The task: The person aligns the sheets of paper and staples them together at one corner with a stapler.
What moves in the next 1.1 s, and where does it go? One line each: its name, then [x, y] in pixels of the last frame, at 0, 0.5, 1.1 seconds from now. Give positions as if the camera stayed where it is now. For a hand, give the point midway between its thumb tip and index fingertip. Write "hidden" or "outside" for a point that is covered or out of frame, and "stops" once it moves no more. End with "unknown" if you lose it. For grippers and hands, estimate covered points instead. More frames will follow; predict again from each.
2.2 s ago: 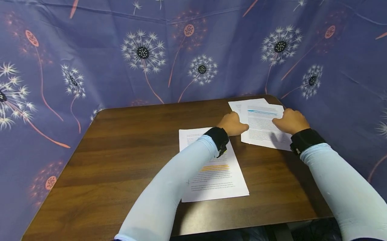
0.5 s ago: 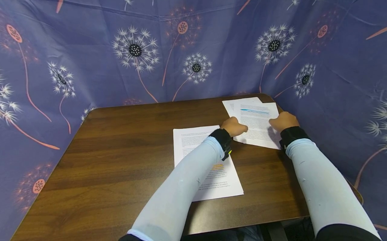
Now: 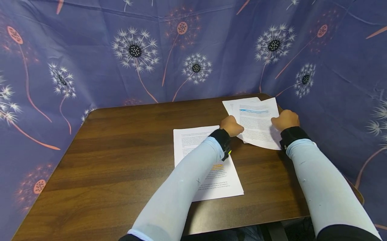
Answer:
paper sheet with blue highlight: [257, 124] [254, 122] [249, 115]
left hand: [242, 130] [237, 127] [227, 121]
right hand: [284, 119] [281, 117] [277, 109]

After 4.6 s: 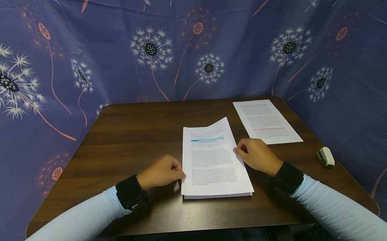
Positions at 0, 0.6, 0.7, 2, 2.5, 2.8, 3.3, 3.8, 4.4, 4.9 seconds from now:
paper sheet with blue highlight: [212, 159] [211, 161] [212, 161] [214, 166] [229, 167] stops
left hand: [185, 180] [186, 184] [186, 185] [189, 182] [192, 181] [196, 177] [211, 155] [240, 128] [256, 121] [264, 126]
right hand: [241, 153] [241, 157] [241, 157] [241, 159] [240, 157] [240, 156] [242, 152] [271, 133] [301, 125] [300, 129]

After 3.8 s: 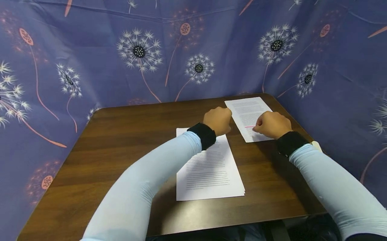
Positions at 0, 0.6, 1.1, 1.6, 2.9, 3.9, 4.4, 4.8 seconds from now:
left hand: [230, 126] [246, 120] [254, 124] [254, 123] [254, 120] [248, 129] [244, 122] [233, 114]
right hand: [261, 131] [290, 121] [289, 125] [289, 126] [282, 126] [280, 127] [284, 124] [280, 120]

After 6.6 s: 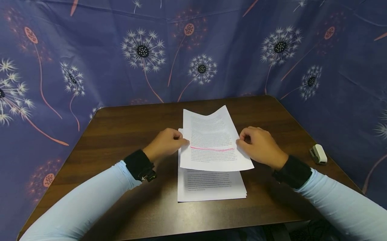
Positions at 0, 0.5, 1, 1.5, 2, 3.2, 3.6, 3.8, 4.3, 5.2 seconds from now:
paper sheet with pink highlight: [212, 140] [207, 155] [206, 160] [206, 161] [207, 162] [206, 162] [206, 162] [205, 163] [203, 162] [206, 160]
left hand: [187, 146] [182, 164] [183, 169] [184, 172] [184, 173] [183, 155] [184, 156] [184, 154] [186, 150] [185, 142]
right hand: [245, 143] [239, 156] [237, 164] [238, 167] [238, 167] [229, 146] [226, 143] [225, 142] [226, 139] [226, 131]

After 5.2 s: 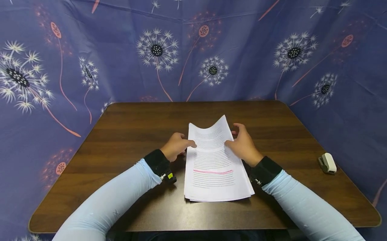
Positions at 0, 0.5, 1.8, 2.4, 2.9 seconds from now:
paper sheet with pink highlight: [213, 161] [207, 130] [208, 124] stops
stack of printed papers: [213, 161] [207, 130] [208, 124] stops
left hand: [193, 141] [190, 112] [192, 118] [195, 126] [195, 129]
right hand: [235, 133] [234, 118] [233, 122] [231, 128] [230, 129]

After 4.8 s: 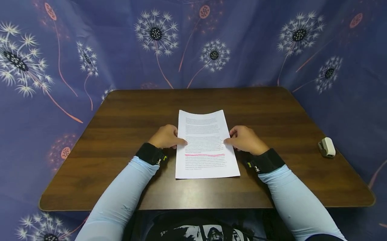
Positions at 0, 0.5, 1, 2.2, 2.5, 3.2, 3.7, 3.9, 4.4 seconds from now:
small white stapler: [327, 147] [327, 147] hidden [264, 122] [240, 118] [228, 116] [225, 115] stops
left hand: [185, 143] [190, 132] [217, 118] [220, 119] [220, 120] [221, 123] stops
right hand: [232, 140] [264, 122] [329, 136] [268, 123] [244, 119] [233, 117] [230, 115] [229, 115] [229, 112]

